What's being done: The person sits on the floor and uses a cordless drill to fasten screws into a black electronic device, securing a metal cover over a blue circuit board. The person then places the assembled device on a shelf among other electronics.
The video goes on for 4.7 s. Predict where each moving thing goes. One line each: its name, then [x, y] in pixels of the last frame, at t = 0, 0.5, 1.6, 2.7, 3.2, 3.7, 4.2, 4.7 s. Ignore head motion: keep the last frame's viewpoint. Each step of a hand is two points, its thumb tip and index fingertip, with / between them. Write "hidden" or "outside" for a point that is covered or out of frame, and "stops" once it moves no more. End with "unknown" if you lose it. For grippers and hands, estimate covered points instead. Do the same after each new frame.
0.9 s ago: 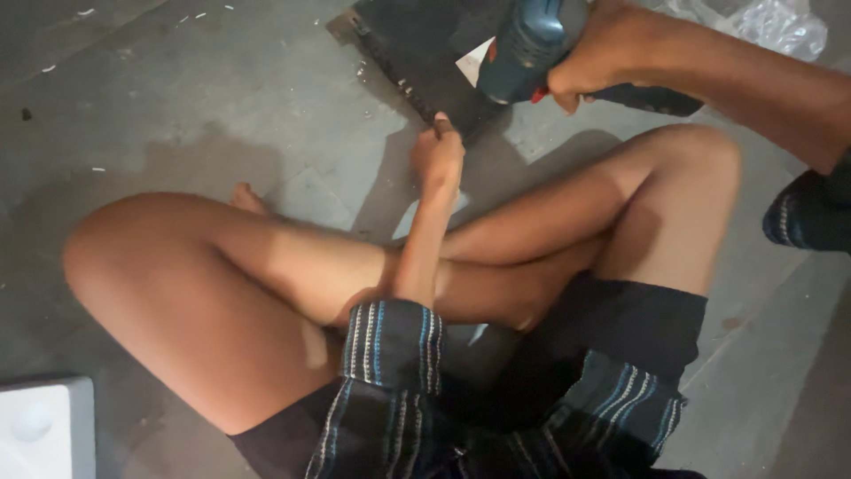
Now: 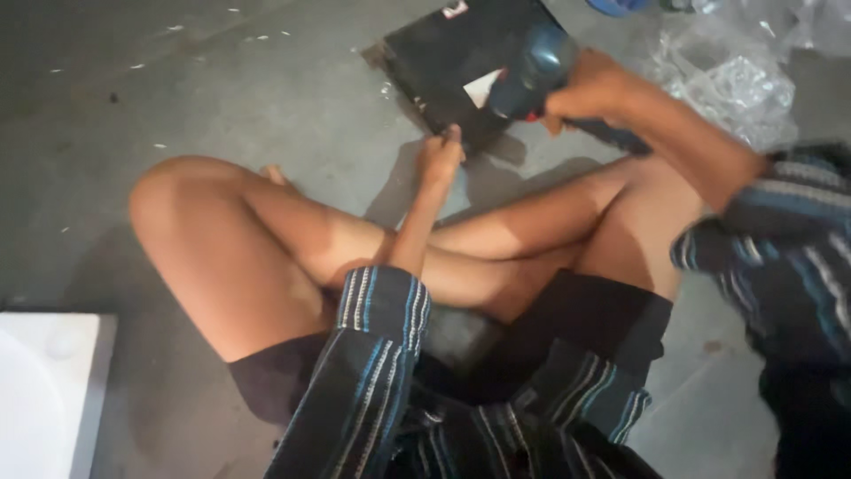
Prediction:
blue cordless drill: [536, 75] [680, 193] [423, 185] hidden hidden [265, 149] [248, 116] [274, 124]
black drill battery pack: [622, 138] [690, 310] [493, 209] hidden hidden hidden [386, 135] [359, 127]
left hand: [454, 132]/[459, 160] [471, 130]/[474, 149] [420, 133]/[404, 134] [310, 151]/[279, 145] unknown
right hand: [548, 129]/[537, 108] [643, 231]/[658, 190] [479, 227]/[492, 199] [398, 228]/[420, 195] unknown

